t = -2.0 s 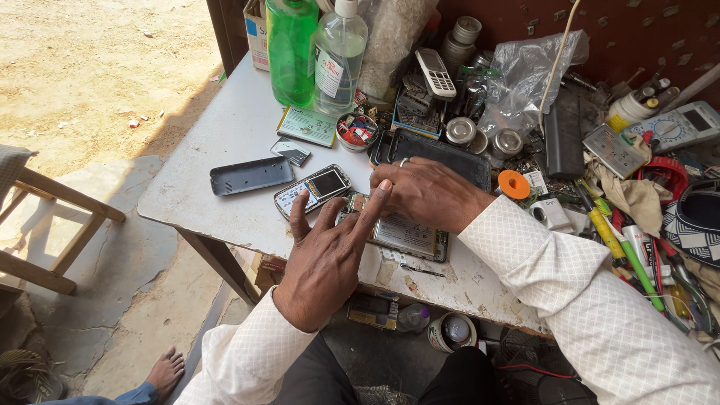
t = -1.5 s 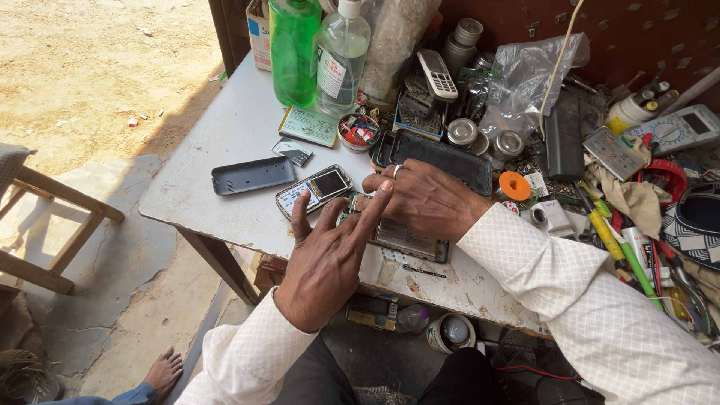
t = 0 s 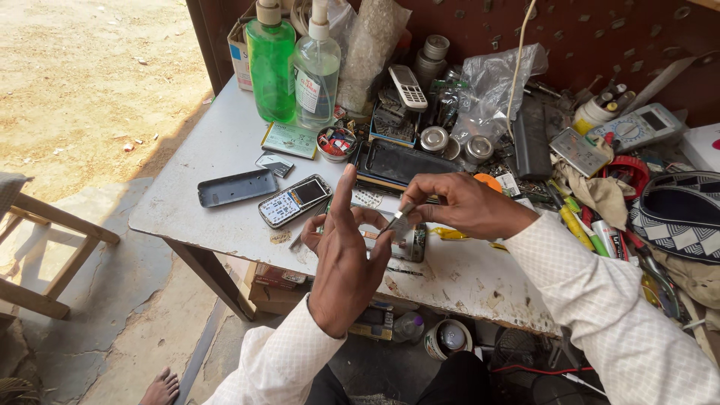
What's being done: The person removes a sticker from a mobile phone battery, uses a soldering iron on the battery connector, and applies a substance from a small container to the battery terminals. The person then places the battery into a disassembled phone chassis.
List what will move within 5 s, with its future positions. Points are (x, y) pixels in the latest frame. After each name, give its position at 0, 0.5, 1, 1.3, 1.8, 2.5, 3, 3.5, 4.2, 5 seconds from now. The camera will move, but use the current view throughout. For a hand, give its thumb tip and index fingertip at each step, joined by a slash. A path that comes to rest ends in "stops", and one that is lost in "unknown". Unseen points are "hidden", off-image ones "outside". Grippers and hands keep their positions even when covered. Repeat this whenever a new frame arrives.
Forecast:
flat silver phone battery: (399, 222) (460, 383) (469, 393) (467, 386) (464, 384) (459, 384) stops
left hand: (389, 239)/(346, 173) (444, 396)/(437, 358) outside/(436, 402) outside outside outside outside outside outside outside
right hand: (407, 219)/(405, 210) (470, 380)/(481, 370) outside outside outside outside outside stops

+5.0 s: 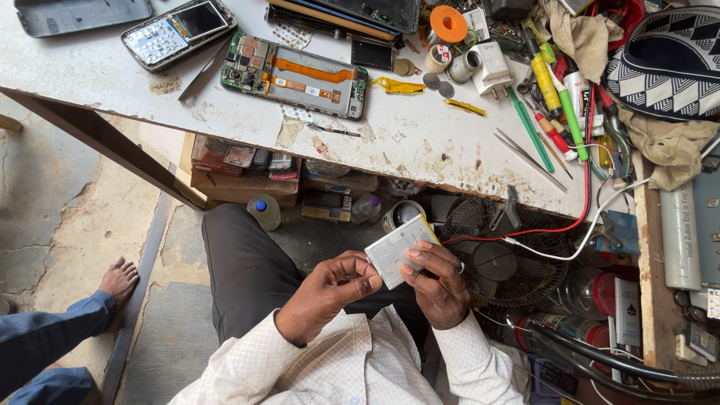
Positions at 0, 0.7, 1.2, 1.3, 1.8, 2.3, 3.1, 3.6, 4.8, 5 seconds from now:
flat silver phone battery: (403, 250) (403, 250) (398, 250) (396, 251) (389, 258) (392, 290) (395, 301) (395, 302) (394, 278) (391, 273)
left hand: (375, 281)/(376, 284) (373, 285)/(376, 279) (373, 288)/(361, 258) (374, 289)/(371, 268) (373, 288)/(375, 274) (368, 265)/(376, 254) (373, 270)/(382, 269) (372, 267)/(379, 271) (379, 273)/(381, 263) (377, 265)/(375, 260)
right hand: (403, 271)/(403, 272) (400, 271)/(404, 267) (401, 269)/(407, 262) (400, 269)/(406, 263) (397, 271)/(403, 263) (401, 282)/(399, 273) (401, 289)/(400, 280) (400, 291)/(399, 281) (410, 272)/(407, 264) (409, 264)/(404, 258)

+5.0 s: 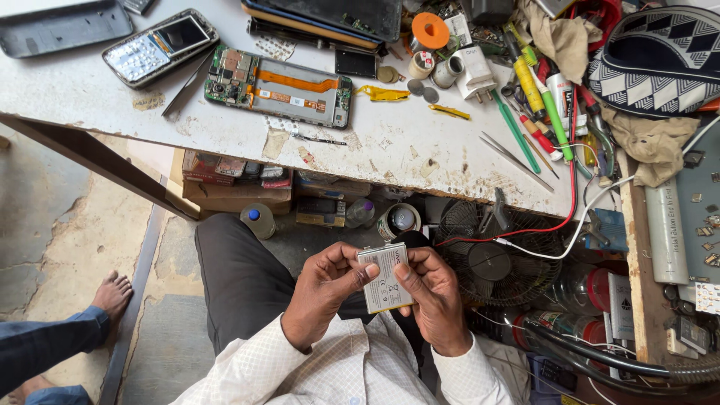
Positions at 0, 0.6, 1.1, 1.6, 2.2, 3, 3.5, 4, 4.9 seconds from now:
flat silver phone battery: (386, 278) (376, 275) (378, 262) (377, 269) (366, 261) (368, 263) (369, 261) (370, 268) (374, 297)
left hand: (371, 270)/(370, 265) (368, 264)/(372, 258) (375, 273)/(376, 258) (377, 282)/(380, 257) (372, 290)/(382, 277) (370, 297)/(385, 280) (371, 295)/(386, 277) (371, 292)/(385, 276) (369, 296)/(378, 286)
right hand: (403, 268)/(398, 262) (409, 257)/(407, 234) (396, 263)/(405, 241) (393, 270)/(392, 258) (387, 310)/(398, 295) (390, 315)/(399, 299) (389, 310)/(401, 298) (392, 305)/(405, 291) (397, 292)/(398, 289)

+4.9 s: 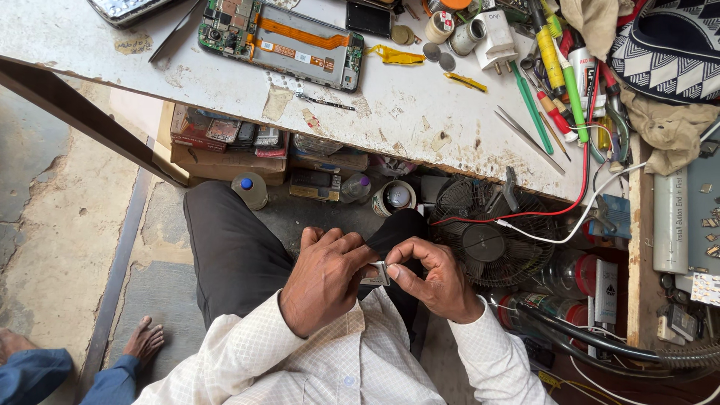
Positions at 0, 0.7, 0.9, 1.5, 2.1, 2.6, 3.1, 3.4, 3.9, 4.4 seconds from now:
left hand: (364, 272)/(374, 263) (367, 266)/(367, 258) (372, 262)/(367, 260) (370, 263)/(364, 262) (369, 252)/(369, 251) (365, 243)/(370, 246) (365, 245)/(370, 249) (366, 246)/(371, 250) (368, 247)/(375, 250) (374, 250)/(380, 252)
right hand: (393, 270)/(393, 267) (397, 262)/(391, 256) (399, 261)/(391, 255) (391, 259)/(391, 253) (398, 254)/(393, 254) (395, 266)/(398, 234) (394, 267)/(394, 239) (395, 268)/(394, 241) (404, 262)/(402, 232) (408, 246)/(403, 220)

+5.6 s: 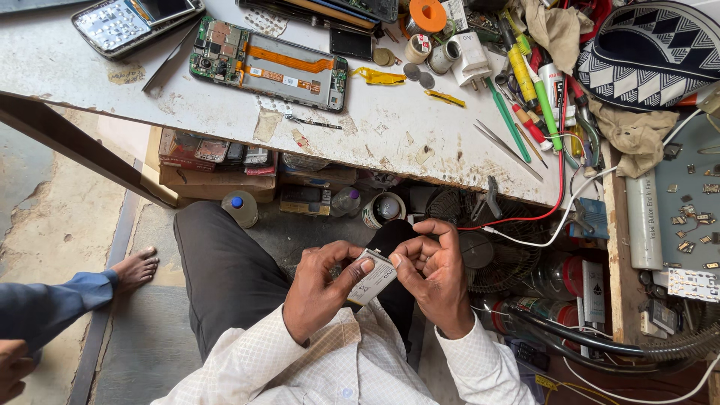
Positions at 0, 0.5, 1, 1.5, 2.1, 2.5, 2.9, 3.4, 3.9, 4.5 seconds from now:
flat silver phone battery: (367, 278) (391, 253) (398, 214) (391, 190) (393, 189) (398, 182) (398, 182) (396, 182) (394, 182) (399, 187)
left hand: (372, 264)/(369, 264) (375, 263)/(386, 256) (365, 227)/(381, 213) (357, 205)/(375, 189) (360, 202)/(376, 189) (361, 214)/(357, 182) (376, 231)/(381, 225) (377, 225)/(381, 226) (376, 225)/(381, 227) (377, 233)/(381, 227)
right hand: (398, 258)/(417, 222) (402, 263)/(407, 258) (405, 232)/(407, 231) (401, 208)/(400, 204) (400, 208)/(400, 204) (404, 203)/(404, 199) (401, 202)/(403, 197) (398, 204)/(400, 197) (397, 205)/(400, 197) (402, 208)/(405, 203)

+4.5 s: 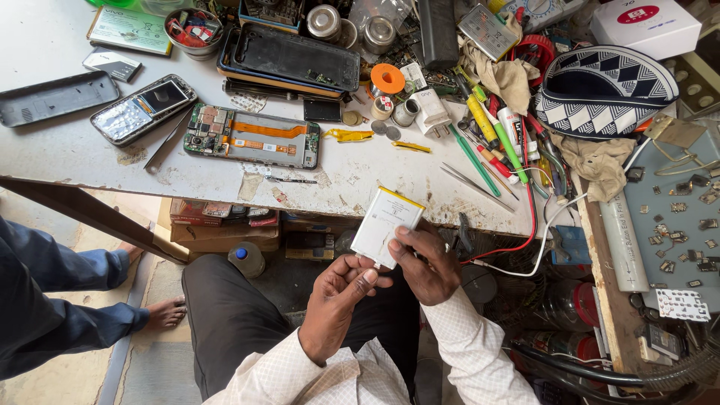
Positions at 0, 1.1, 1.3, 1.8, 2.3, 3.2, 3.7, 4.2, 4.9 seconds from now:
flat silver phone battery: (387, 227) (388, 296) (378, 306) (371, 314) (368, 314) (369, 316) (370, 319) (368, 318) (336, 271)
left hand: (370, 274)/(374, 267) (367, 299)/(363, 265) (376, 297)/(383, 287) (370, 304)/(378, 296) (368, 303)/(375, 296) (370, 306)/(377, 298) (370, 306)/(377, 297) (367, 306)/(373, 298) (332, 265)/(334, 253)
right hand: (391, 247)/(391, 242) (400, 293)/(403, 294) (401, 297)/(399, 289) (407, 282)/(400, 266) (399, 286)/(399, 262) (398, 285)/(394, 266) (400, 285)/(391, 270) (405, 279)/(394, 268) (560, 265)/(591, 241)

